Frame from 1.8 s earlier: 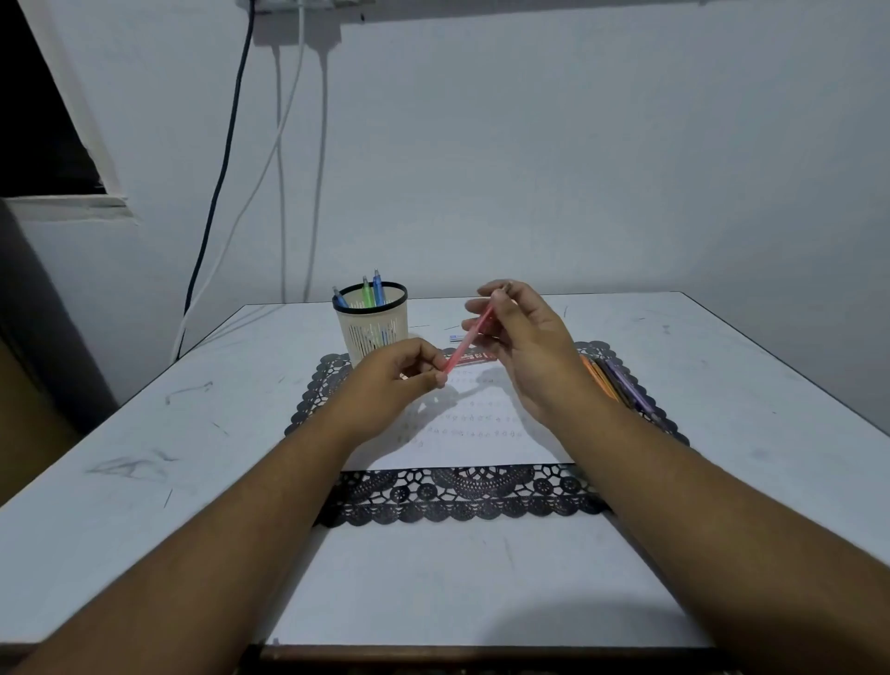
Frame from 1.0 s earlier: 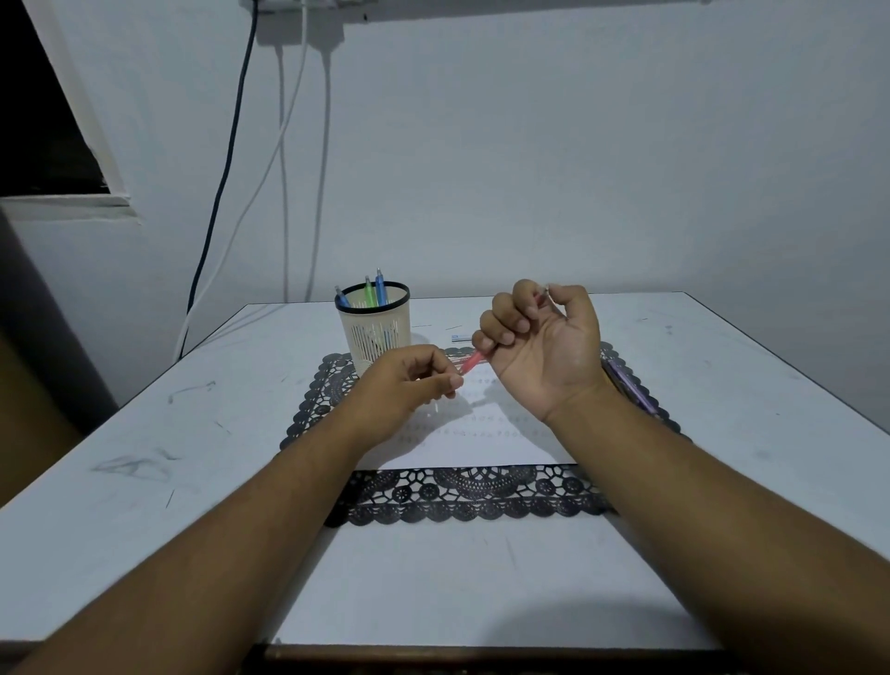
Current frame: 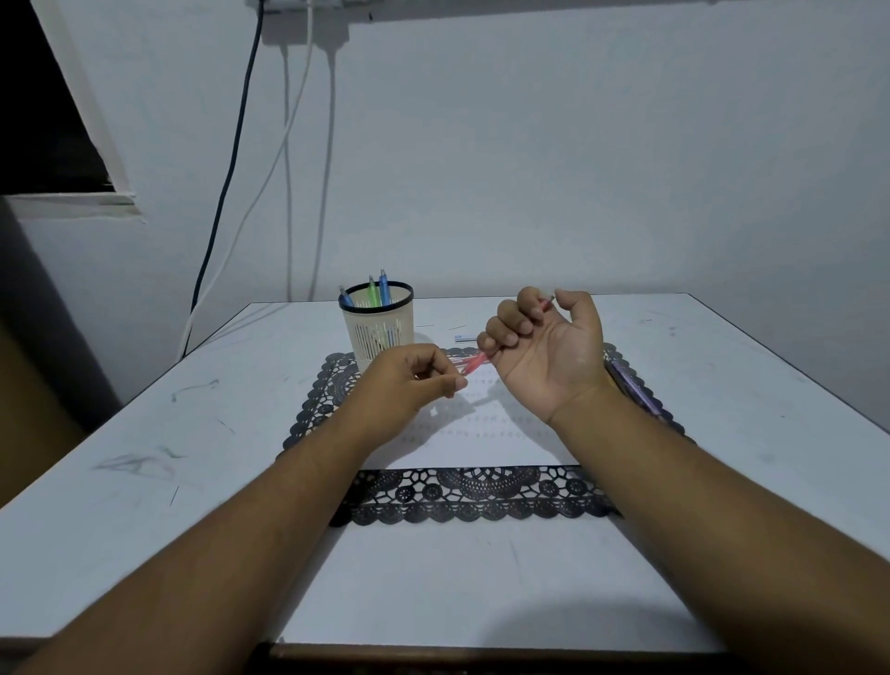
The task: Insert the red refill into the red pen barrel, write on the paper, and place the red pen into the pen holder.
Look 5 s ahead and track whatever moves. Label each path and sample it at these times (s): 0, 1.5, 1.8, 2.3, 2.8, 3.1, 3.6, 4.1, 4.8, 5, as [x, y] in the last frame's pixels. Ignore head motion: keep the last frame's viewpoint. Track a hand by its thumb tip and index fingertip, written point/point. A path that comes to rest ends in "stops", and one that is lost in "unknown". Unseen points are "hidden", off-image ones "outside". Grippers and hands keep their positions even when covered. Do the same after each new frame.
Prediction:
right hand: [544, 294]/[539, 319] [550, 290]/[533, 315] [543, 295]/[542, 322] [542, 291]/[540, 323] [542, 293]/[542, 322] [537, 286]/[521, 313] [539, 293]/[537, 321] [542, 291]/[541, 321] stops

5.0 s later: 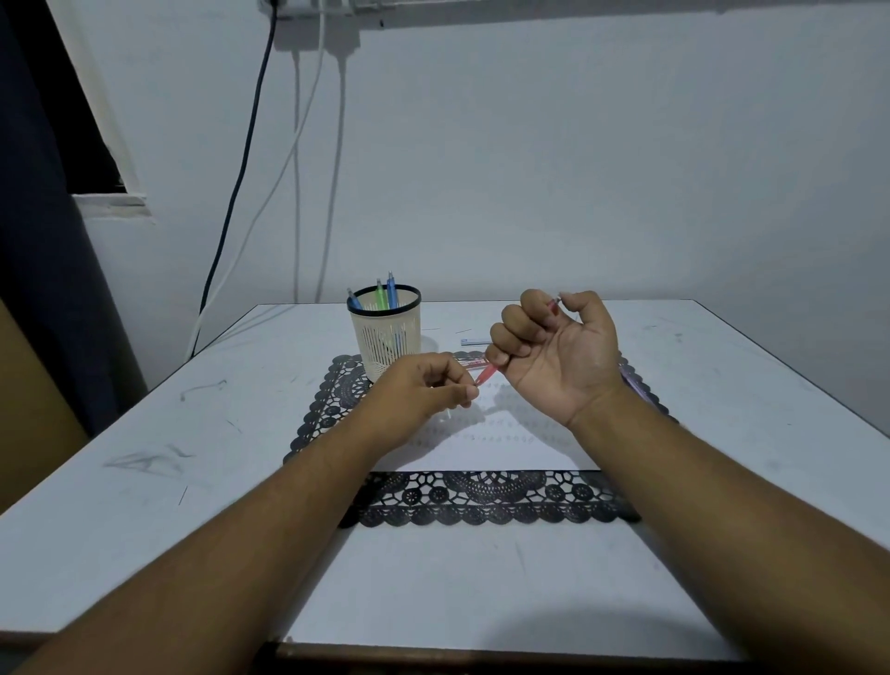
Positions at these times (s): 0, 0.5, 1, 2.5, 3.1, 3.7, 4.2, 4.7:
right hand: [552, 299]/[552, 328] [552, 300]/[554, 327] [556, 299]/[556, 328] [546, 299]/[547, 325] [549, 296]/[547, 323] [550, 297]/[550, 324] [545, 290]/[530, 312] [549, 296]/[540, 321]

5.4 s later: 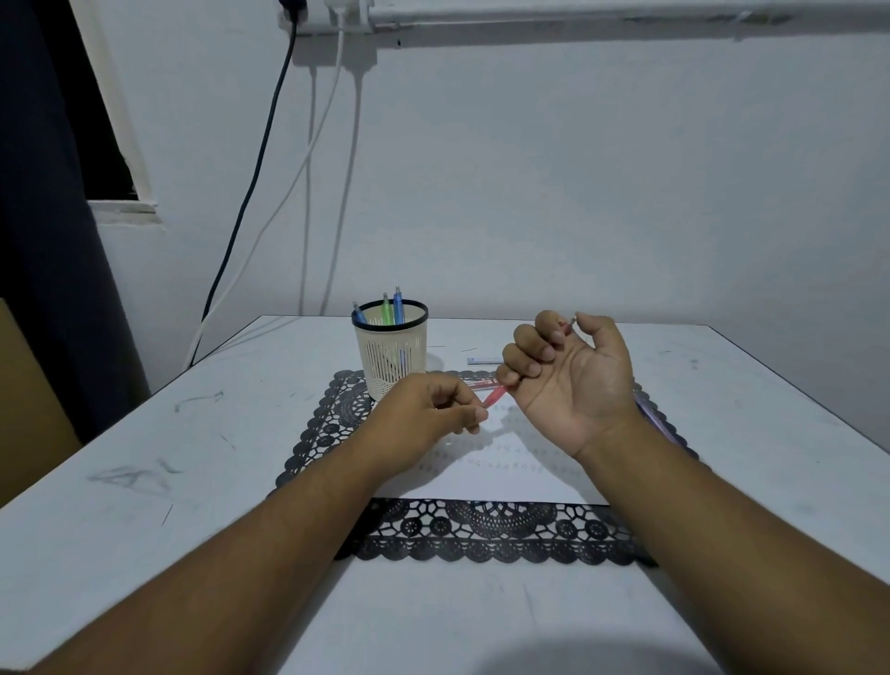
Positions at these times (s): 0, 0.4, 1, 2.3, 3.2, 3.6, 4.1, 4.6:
right hand: [566, 318]/[560, 345] [566, 319]/[562, 345] [559, 312]/[539, 343] [552, 318]/[553, 350] [555, 326]/[558, 351] [565, 319]/[562, 348] [571, 315]/[559, 346] [588, 318]/[575, 341]

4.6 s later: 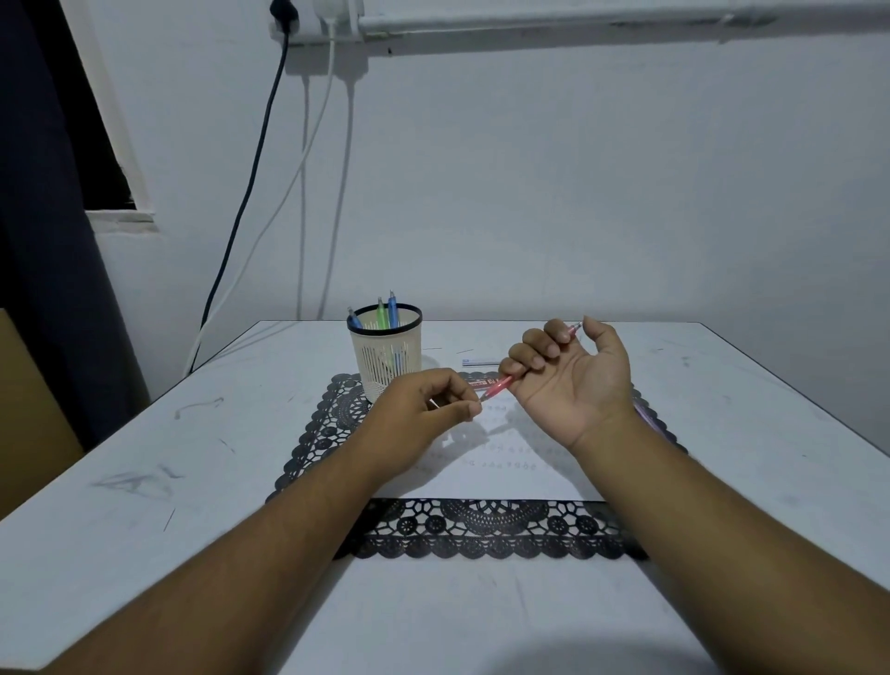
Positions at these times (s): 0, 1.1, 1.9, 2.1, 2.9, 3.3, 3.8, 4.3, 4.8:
red pen: [528, 362] [509, 383] [478, 415] [479, 415] [503, 390] [494, 420] [494, 419] [496, 422] [504, 422]
left hand: [476, 407]/[477, 409] [398, 400]/[388, 429] [410, 410]/[382, 431] stops
right hand: [576, 319]/[563, 342] [464, 422]/[462, 411] [446, 458]/[449, 451] [448, 459]/[455, 450] [458, 431]/[465, 421] [460, 457]/[464, 455] [460, 455]/[466, 454] [465, 456]/[472, 456] [470, 456]/[477, 456]

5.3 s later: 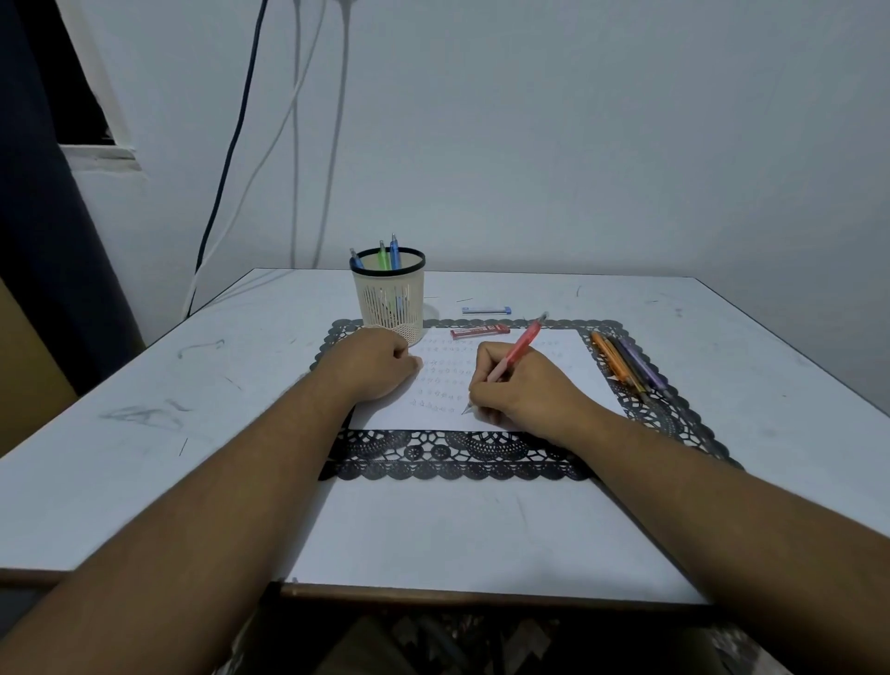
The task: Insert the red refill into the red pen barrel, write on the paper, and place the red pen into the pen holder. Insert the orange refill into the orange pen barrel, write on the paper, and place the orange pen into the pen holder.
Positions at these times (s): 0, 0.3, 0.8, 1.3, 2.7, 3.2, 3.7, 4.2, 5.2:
red pen: [508, 360] [507, 360] [514, 359] [515, 361] [534, 298] [413, 196] [400, 243] [407, 261] [407, 261]
left hand: [415, 354]/[389, 372] [415, 355]/[388, 372] [414, 355]/[387, 372] [414, 354]/[388, 373] [393, 307]/[327, 258] [408, 329]/[349, 277] [405, 328]/[348, 278] [397, 321]/[327, 252] [481, 390]/[486, 355]
right hand: [473, 396]/[483, 394] [474, 393]/[487, 392] [479, 393]/[490, 391] [480, 398]/[497, 396] [529, 299]/[530, 289] [420, 183]/[418, 147] [402, 227]/[401, 214] [456, 254]/[439, 260] [606, 324]/[615, 319]

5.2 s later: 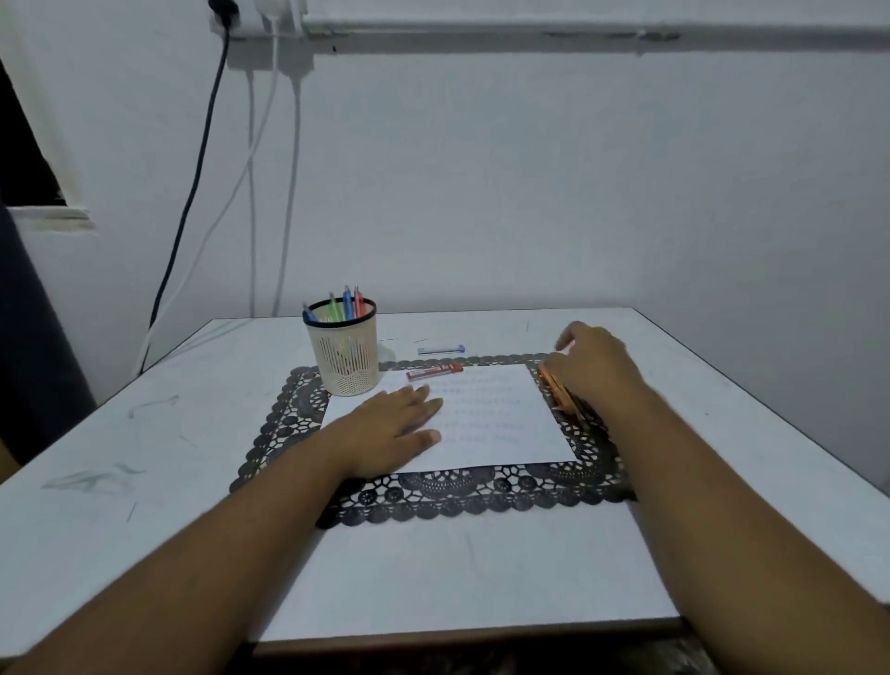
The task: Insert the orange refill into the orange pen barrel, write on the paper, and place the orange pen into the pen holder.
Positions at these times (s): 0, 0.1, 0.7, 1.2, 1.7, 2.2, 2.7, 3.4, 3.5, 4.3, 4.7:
orange pen: [560, 394] [560, 394] [527, 394] [423, 396] [383, 392] [397, 413] stops
left hand: [434, 430]/[440, 395] [434, 430]/[440, 395] [434, 432]/[439, 396] [424, 396]/[423, 357] [394, 391]/[389, 410] [398, 409]/[408, 409] [396, 407]/[406, 406] [399, 413]/[409, 411] [399, 413]/[409, 411] [403, 412]/[411, 411] [396, 416]/[408, 416]
right hand: [545, 360]/[554, 355] [557, 381]/[576, 379] [528, 403]/[545, 396] [439, 394]/[448, 404] [460, 358]/[457, 365] [446, 413]/[442, 413] [459, 408]/[459, 409] [462, 404]/[459, 406] [459, 415]/[456, 414] [454, 419]/[455, 419] [457, 412]/[459, 415]

